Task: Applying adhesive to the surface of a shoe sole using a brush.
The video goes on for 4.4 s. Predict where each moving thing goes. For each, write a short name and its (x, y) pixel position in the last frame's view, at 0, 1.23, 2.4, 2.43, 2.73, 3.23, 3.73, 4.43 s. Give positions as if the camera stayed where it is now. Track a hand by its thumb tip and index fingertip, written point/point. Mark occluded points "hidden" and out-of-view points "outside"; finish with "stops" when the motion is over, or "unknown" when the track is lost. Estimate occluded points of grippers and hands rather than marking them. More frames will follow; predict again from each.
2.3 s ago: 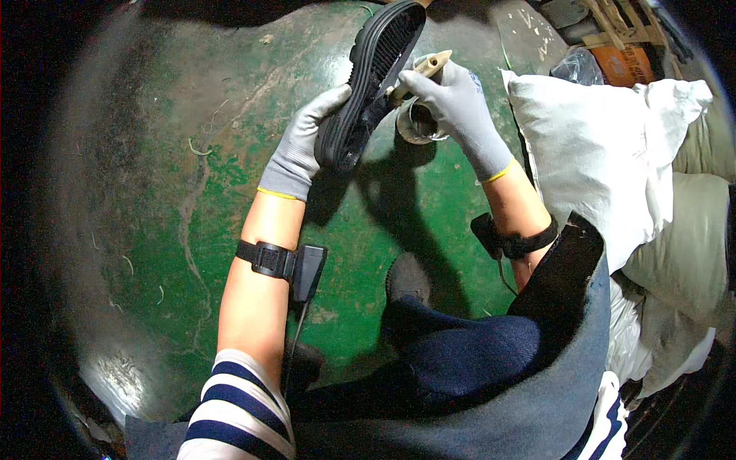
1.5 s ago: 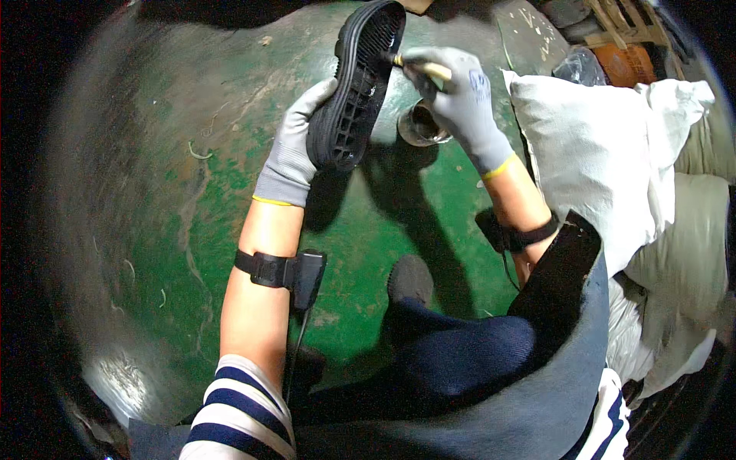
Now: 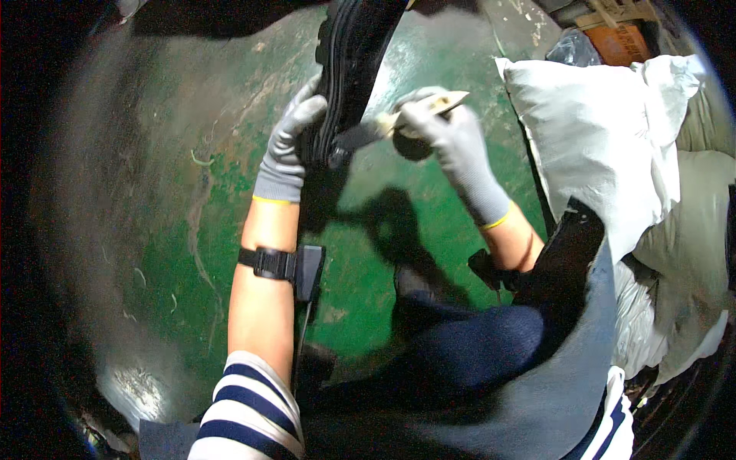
black rubber shoe sole: (351, 69) (370, 110) (361, 118) (359, 118) (347, 115) (342, 112) (326, 115) (339, 102)
wooden-handled glue brush: (400, 120) (411, 70) (400, 52) (399, 53) (368, 75) (363, 74) (460, 98) (448, 106)
left hand: (311, 98)/(340, 70) (346, 118)/(371, 115) (320, 112)/(371, 106) (320, 112)/(372, 107) (308, 111)/(360, 103) (304, 106)/(356, 101) (282, 115)/(341, 110) (297, 108)/(346, 95)
right hand: (396, 114)/(397, 114) (403, 73)/(402, 63) (386, 57)/(389, 47) (387, 56)/(392, 46) (367, 84)/(362, 70) (364, 82)/(360, 69) (457, 92)/(456, 91) (447, 100)/(451, 102)

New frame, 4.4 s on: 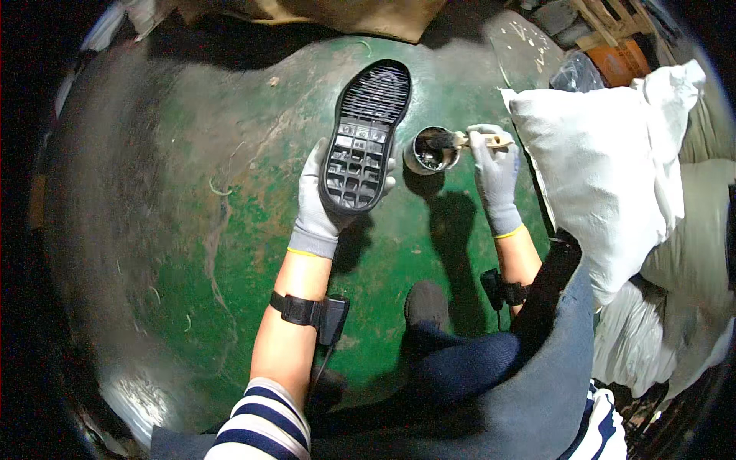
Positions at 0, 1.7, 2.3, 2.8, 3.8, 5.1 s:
black rubber shoe sole: (363, 136) (386, 145) (383, 144) (384, 148) (319, 112) (363, 127)
wooden-handled glue brush: (467, 140) (412, 129) (429, 128) (410, 131) (381, 217) (418, 109)
left hand: (322, 140)/(370, 130) (349, 143)/(384, 134) (340, 144)/(380, 135) (346, 144)/(383, 135) (269, 129)/(316, 111) (340, 147)/(356, 129)
right hand: (466, 135)/(469, 137) (413, 133)/(413, 123) (423, 138)/(426, 126) (413, 133)/(412, 122) (395, 224)/(380, 212) (419, 99)/(427, 103)

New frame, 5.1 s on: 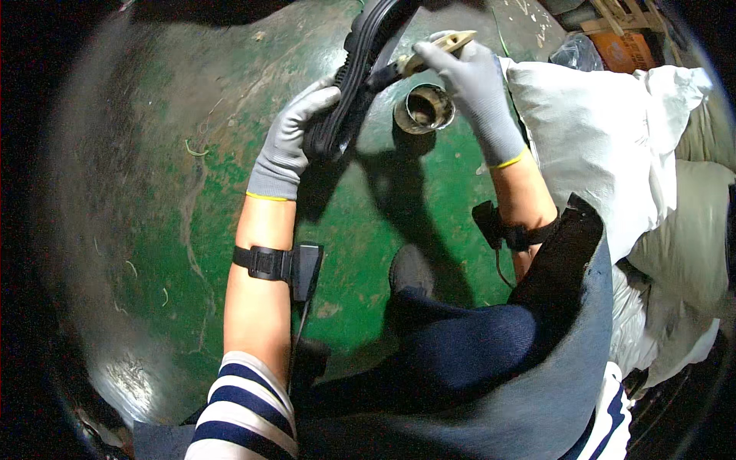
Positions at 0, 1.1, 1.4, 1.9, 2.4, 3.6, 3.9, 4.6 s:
black rubber shoe sole: (358, 75) (333, 73) (339, 74) (374, 79) (386, 79) (387, 103) (389, 105) (365, 97)
wooden-handled glue brush: (419, 60) (447, 106) (472, 99) (475, 44) (442, 55) (437, 30) (448, 50) (420, 57)
left hand: (331, 94)/(349, 77) (285, 78)/(338, 64) (295, 79)/(342, 71) (341, 84)/(366, 77) (360, 95)/(378, 82) (342, 99)/(389, 99) (344, 100)/(401, 100) (325, 94)/(378, 92)
right hand: (422, 49)/(429, 55) (441, 103)/(443, 101) (476, 90)/(474, 90) (477, 41)/(476, 35) (434, 50)/(435, 52) (435, 33)/(437, 27) (436, 49)/(437, 40) (421, 60)/(419, 48)

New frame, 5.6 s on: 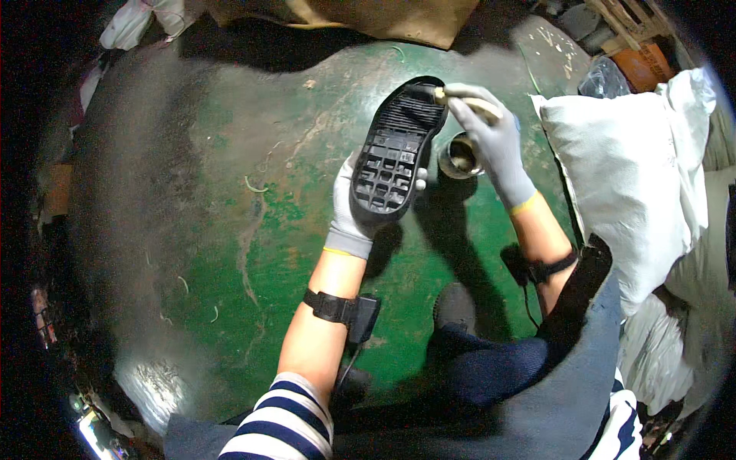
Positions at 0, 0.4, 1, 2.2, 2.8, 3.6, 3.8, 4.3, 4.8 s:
black rubber shoe sole: (397, 147) (397, 155) (398, 150) (393, 146) (376, 138) (377, 130) (389, 131) (389, 130) (418, 150)
wooden-handled glue brush: (455, 101) (420, 122) (413, 154) (407, 147) (392, 212) (489, 147) (501, 141) (514, 142) (482, 86)
left hand: (357, 149)/(402, 139) (366, 150)/(407, 144) (365, 146)/(390, 138) (356, 145)/(385, 132) (336, 150)/(382, 138) (331, 140)/(385, 129) (353, 139)/(394, 132) (354, 135)/(394, 130) (378, 145)/(431, 147)
right hand: (446, 109)/(443, 100) (425, 127)/(420, 119) (410, 167)/(406, 154) (406, 161)/(400, 145) (401, 223)/(392, 207) (491, 142)/(493, 142) (504, 137)/(504, 137) (532, 138)/(523, 139) (489, 81)/(490, 77)

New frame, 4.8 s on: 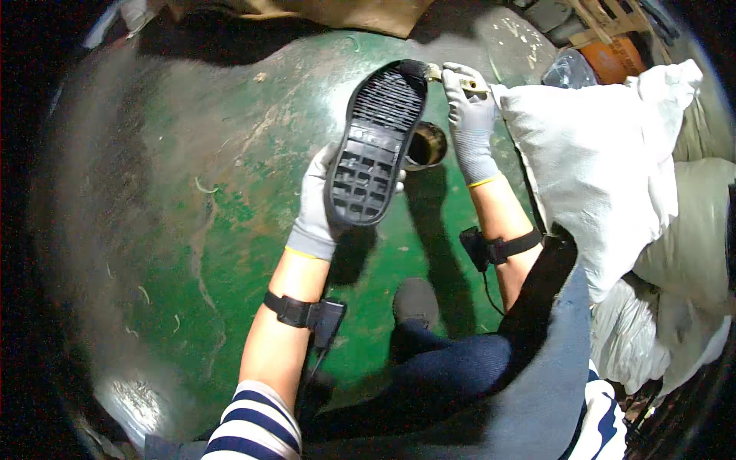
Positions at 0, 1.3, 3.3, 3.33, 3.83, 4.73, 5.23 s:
black rubber shoe sole: (375, 143) (337, 129) (319, 119) (321, 119) (325, 115) (312, 106) (319, 112)
wooden-handled glue brush: (443, 76) (353, 204) (351, 204) (356, 199) (362, 178) (364, 149) (369, 141)
left hand: (333, 139)/(388, 139) (298, 135)/(348, 127) (300, 141)/(315, 113) (299, 141)/(315, 112) (304, 139)/(318, 106) (290, 118)/(310, 105) (301, 125)/(312, 104)
right hand: (450, 71)/(451, 67) (360, 220)/(349, 205) (353, 213)/(349, 204) (356, 212)/(356, 204) (360, 176)/(357, 172) (364, 140)/(364, 135) (356, 144)/(363, 135)

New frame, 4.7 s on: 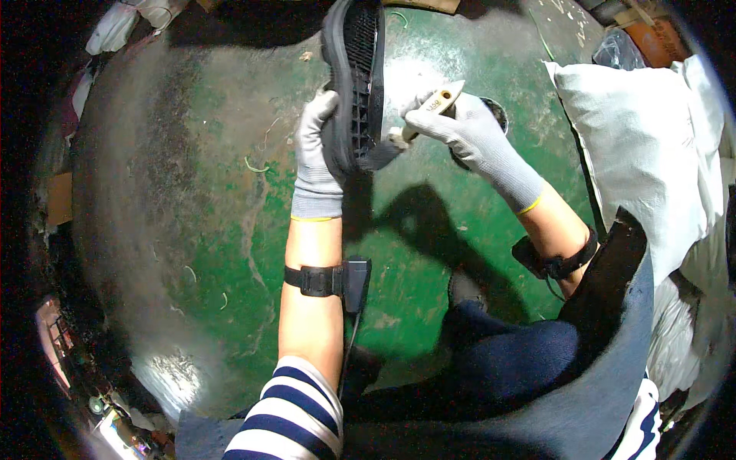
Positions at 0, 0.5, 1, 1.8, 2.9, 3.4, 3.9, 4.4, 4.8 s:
black rubber shoe sole: (353, 83) (361, 89) (373, 87) (338, 102) (337, 93) (338, 82) (342, 84) (356, 85) (361, 88)
wooden-handled glue brush: (413, 127) (418, 118) (406, 134) (458, 161) (448, 192) (463, 133) (460, 165) (425, 174) (419, 170)
left hand: (330, 95)/(351, 82) (342, 102)/(353, 81) (352, 110)/(359, 81) (294, 105)/(349, 86) (291, 97)/(334, 82) (296, 94)/(328, 78) (301, 98)/(327, 79) (307, 93)/(335, 74) (311, 92)/(347, 73)
right hand: (412, 116)/(412, 111) (404, 121)/(411, 111) (396, 140)/(401, 135) (437, 136)/(432, 124) (422, 182)/(426, 169) (482, 108)/(471, 105) (446, 145)/(447, 141) (398, 183)/(390, 163) (398, 187)/(392, 163)

